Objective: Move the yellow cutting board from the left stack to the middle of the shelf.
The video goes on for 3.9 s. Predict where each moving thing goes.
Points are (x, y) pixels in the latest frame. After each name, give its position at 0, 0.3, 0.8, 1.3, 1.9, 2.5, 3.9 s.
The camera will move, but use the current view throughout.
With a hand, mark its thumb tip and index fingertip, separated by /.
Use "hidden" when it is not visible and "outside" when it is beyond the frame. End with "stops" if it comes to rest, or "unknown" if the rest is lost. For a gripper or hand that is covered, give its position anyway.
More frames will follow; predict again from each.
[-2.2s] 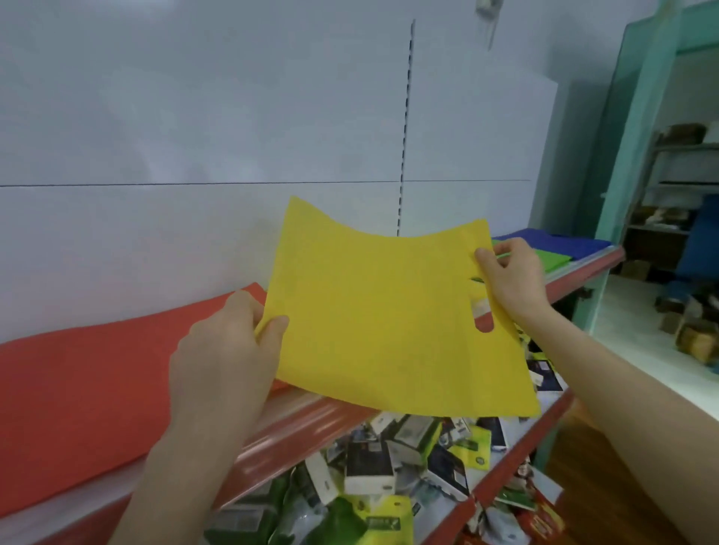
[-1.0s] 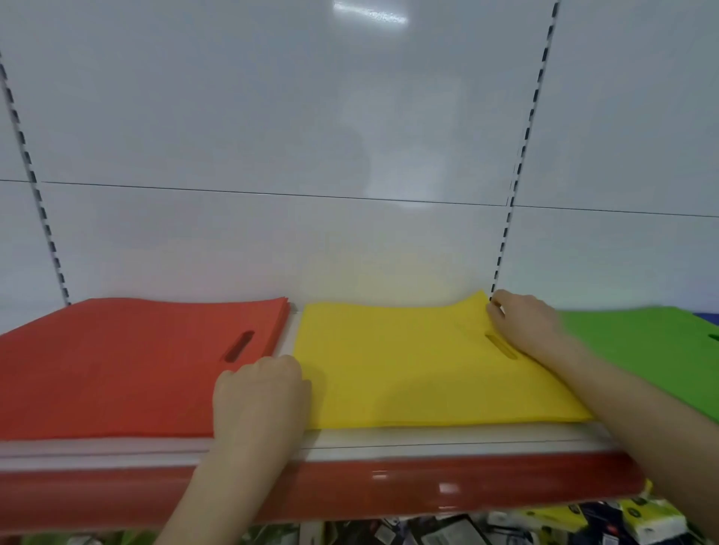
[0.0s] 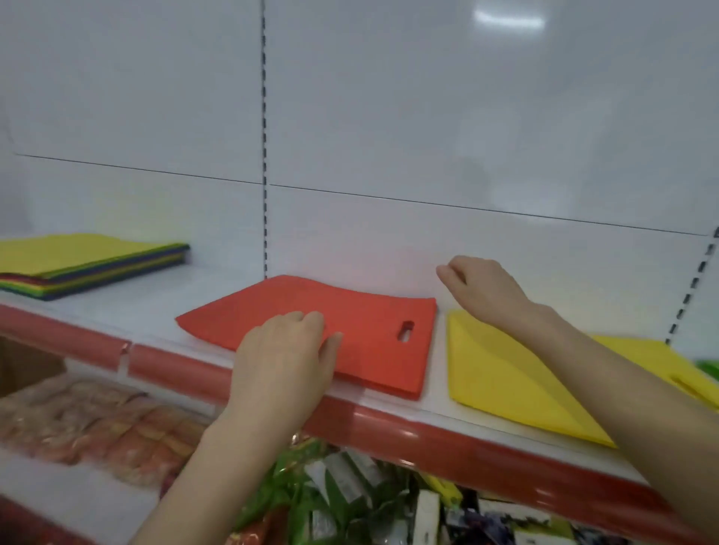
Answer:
yellow cutting board (flat sheet with handle slot): (67, 252) (67, 252) (67, 252) (67, 252) (67, 252) (62, 255) outside
left hand: (333, 343)/(311, 354) (77, 304)/(65, 309) outside outside outside outside outside
right hand: (441, 264)/(456, 287) (211, 255)/(230, 271) outside outside outside/(4, 229) (144, 233)/(145, 247) (90, 212)/(111, 220)

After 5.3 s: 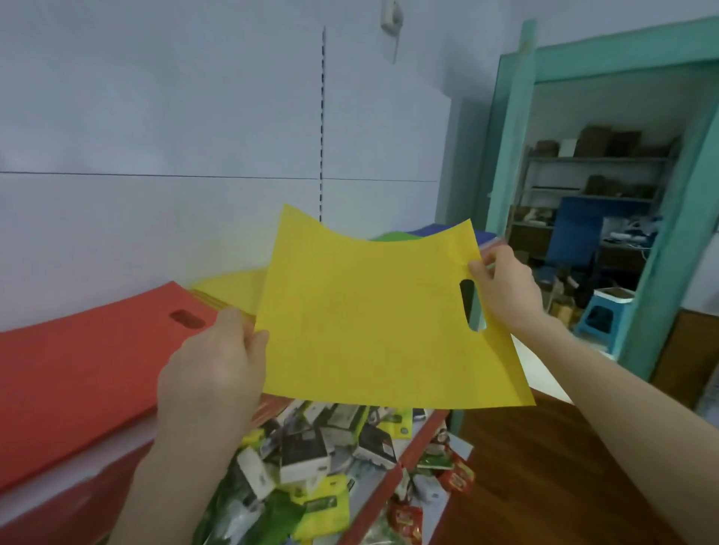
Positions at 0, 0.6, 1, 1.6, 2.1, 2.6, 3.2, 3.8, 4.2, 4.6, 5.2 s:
yellow cutting board (flat sheet with handle slot): (380, 320) (333, 266) (306, 290) (303, 298) (270, 286) stops
left hand: (259, 320)/(244, 334) (288, 281)/(276, 289) (271, 298)/(253, 308) (258, 310)/(246, 323) (246, 321)/(238, 346) unknown
right hand: (473, 257)/(480, 263) (379, 210)/(384, 210) (339, 232)/(340, 234) (335, 255)/(340, 261) (282, 233)/(280, 241) outside unknown

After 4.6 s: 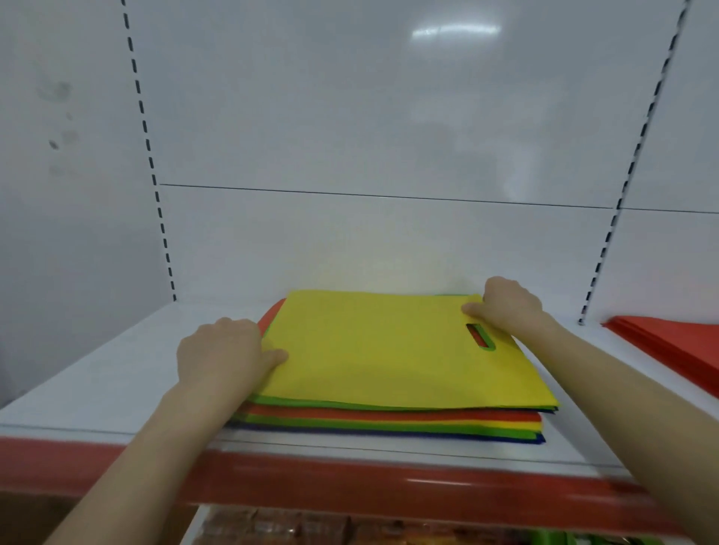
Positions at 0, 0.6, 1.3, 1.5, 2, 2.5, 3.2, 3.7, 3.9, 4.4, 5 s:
yellow cutting board (flat sheet with handle slot): (393, 348) (391, 336) (446, 323) (571, 347) outside outside outside outside outside outside outside
left hand: (286, 339)/(245, 339) (272, 340)/(237, 352) (300, 300)/(283, 313) (405, 306)/(385, 319) outside outside outside outside outside outside outside
right hand: (466, 303)/(489, 305) (472, 242)/(483, 249) (587, 233)/(592, 241) outside outside unknown

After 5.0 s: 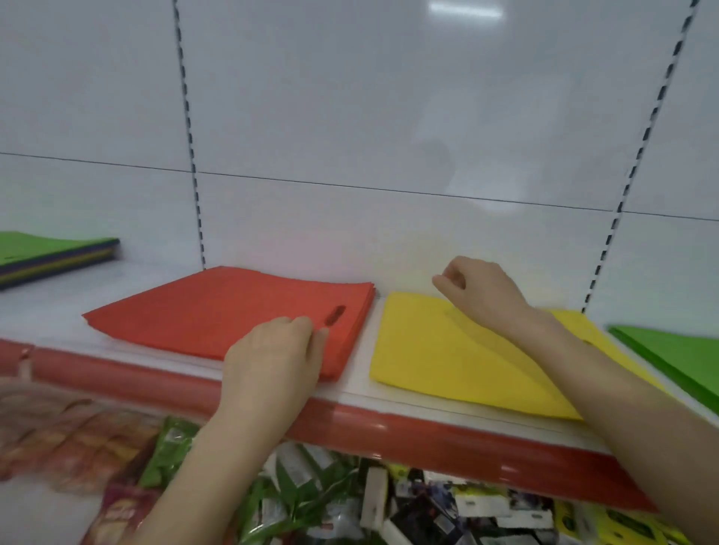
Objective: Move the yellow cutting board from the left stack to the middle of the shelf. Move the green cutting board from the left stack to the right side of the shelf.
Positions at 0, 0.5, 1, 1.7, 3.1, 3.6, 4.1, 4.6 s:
green cutting board (flat sheet with handle slot): (34, 246) (34, 246) (34, 246) (34, 246) outside outside (102, 300) outside
left hand: (324, 340)/(304, 361) outside outside outside outside outside outside (179, 373)/(159, 371)
right hand: (435, 273)/(443, 281) (89, 258)/(105, 266) outside (17, 206)/(35, 212) (46, 195)/(68, 200) (58, 175)/(78, 184) (172, 241)/(206, 259) unknown

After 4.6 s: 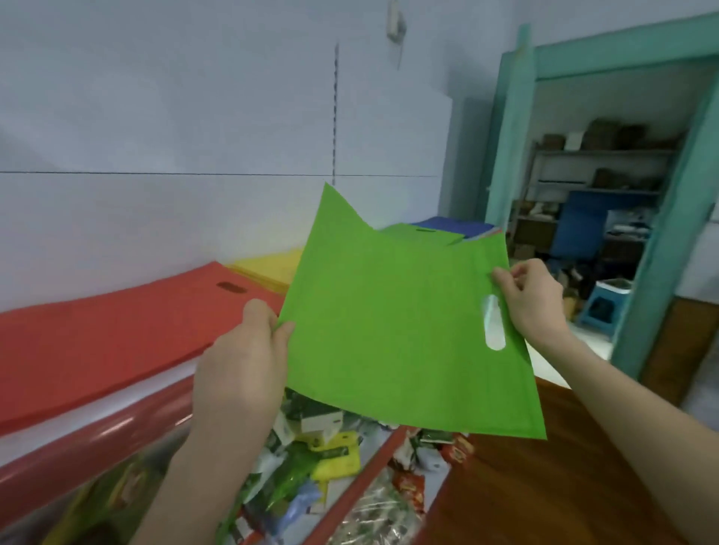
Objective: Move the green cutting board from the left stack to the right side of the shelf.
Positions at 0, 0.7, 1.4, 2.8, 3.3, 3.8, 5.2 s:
green cutting board (flat sheet with handle slot): (404, 331) (499, 266) (462, 236) (411, 243) (409, 243) (412, 239) (412, 239)
left hand: (288, 313)/(269, 325) (446, 235)/(436, 240) (427, 231)/(419, 236) (396, 244)/(389, 251) (396, 244)/(386, 251) (412, 234)/(402, 246) unknown
right hand: (496, 264)/(506, 274) (566, 232)/(570, 239) (495, 211)/(496, 217) (411, 222)/(411, 222) (409, 221)/(409, 226) (398, 208)/(405, 217) unknown

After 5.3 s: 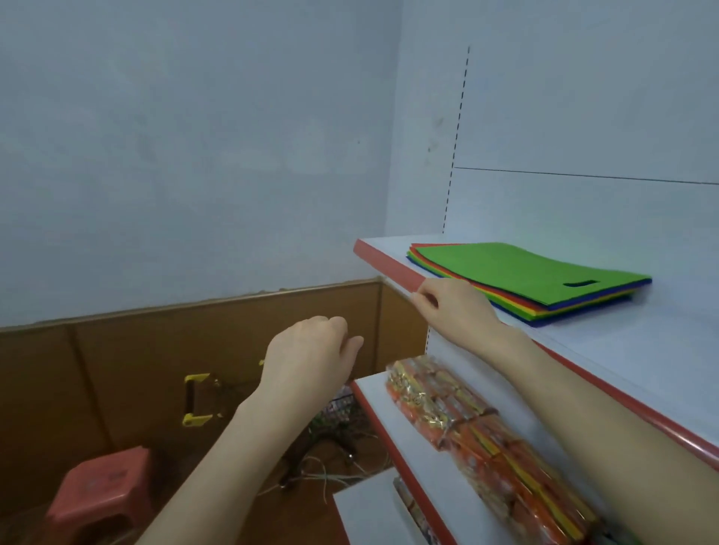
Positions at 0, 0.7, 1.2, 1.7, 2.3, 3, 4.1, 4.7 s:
green cutting board (flat sheet with handle slot): (526, 271) (526, 271) (534, 293) (535, 291) (553, 272) outside hidden hidden
left hand: (367, 323)/(351, 330) (452, 250)/(442, 249) (449, 250)/(441, 244) (451, 251)/(438, 241) (437, 233)/(431, 222) (637, 322)/(640, 304) unknown
right hand: (411, 288)/(419, 304) (566, 247)/(572, 263) (605, 278)/(631, 282) (608, 253)/(619, 265) (634, 223)/(658, 236) unknown

